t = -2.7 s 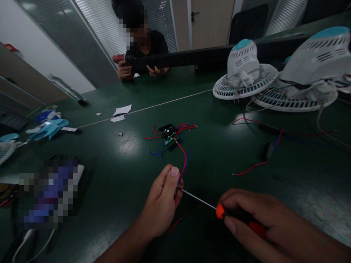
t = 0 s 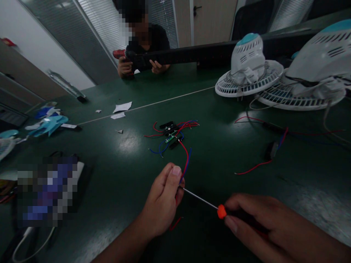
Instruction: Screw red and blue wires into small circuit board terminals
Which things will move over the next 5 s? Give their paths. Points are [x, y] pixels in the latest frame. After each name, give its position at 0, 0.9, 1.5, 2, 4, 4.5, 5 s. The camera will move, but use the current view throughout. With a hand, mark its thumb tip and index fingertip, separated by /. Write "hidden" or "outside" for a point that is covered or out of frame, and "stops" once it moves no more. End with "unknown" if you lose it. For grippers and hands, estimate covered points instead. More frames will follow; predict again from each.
orange and black screwdriver: [222, 212] [221, 209] [219, 205] [217, 202] hidden [271, 135] [229, 146]
small circuit board with red and blue wires: [179, 187] [177, 188] [175, 186] [175, 186] [169, 142] [173, 142] [173, 142]
left hand: [184, 166]/[185, 184] [184, 167]/[183, 181] [180, 166]/[179, 170] [183, 164]/[181, 175] [171, 147]/[174, 138] unknown
right hand: [233, 223]/[231, 238] [231, 220]/[230, 225] [227, 209]/[226, 222] [226, 210]/[224, 218] unknown

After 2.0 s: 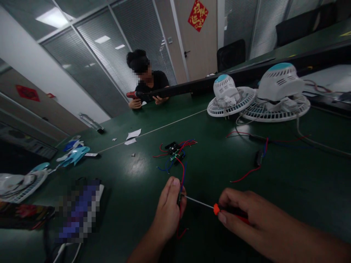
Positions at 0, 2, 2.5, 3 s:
orange and black screwdriver: [217, 209] hidden [259, 146] [223, 159]
small circuit board with red and blue wires: [180, 197] [174, 160] [177, 160] [177, 160]
left hand: [184, 176]/[185, 188] [176, 165]/[177, 157] unknown

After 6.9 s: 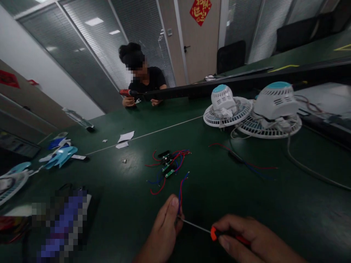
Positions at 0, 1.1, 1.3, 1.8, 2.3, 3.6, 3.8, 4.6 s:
orange and black screwdriver: [214, 233] [214, 233] [213, 233] [213, 234] [214, 229] [211, 225] stops
left hand: [180, 198]/[184, 210] [180, 199]/[184, 211] [181, 198]/[185, 212] [180, 197]/[185, 213] [175, 199]/[175, 200] [176, 196]/[181, 207] stops
right hand: [222, 237]/[214, 241] [221, 242]/[213, 253] [221, 241]/[215, 254] [223, 243]/[214, 248] [230, 230]/[224, 224] [221, 228]/[232, 252] [221, 228]/[231, 251] [225, 229]/[224, 245]

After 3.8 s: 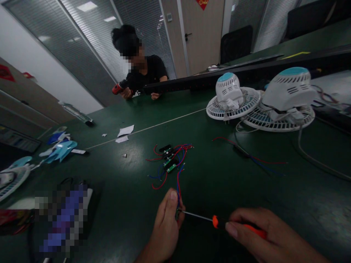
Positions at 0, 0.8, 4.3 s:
right hand: [227, 225]/[236, 247] [230, 225]/[229, 241] [230, 228]/[242, 253]

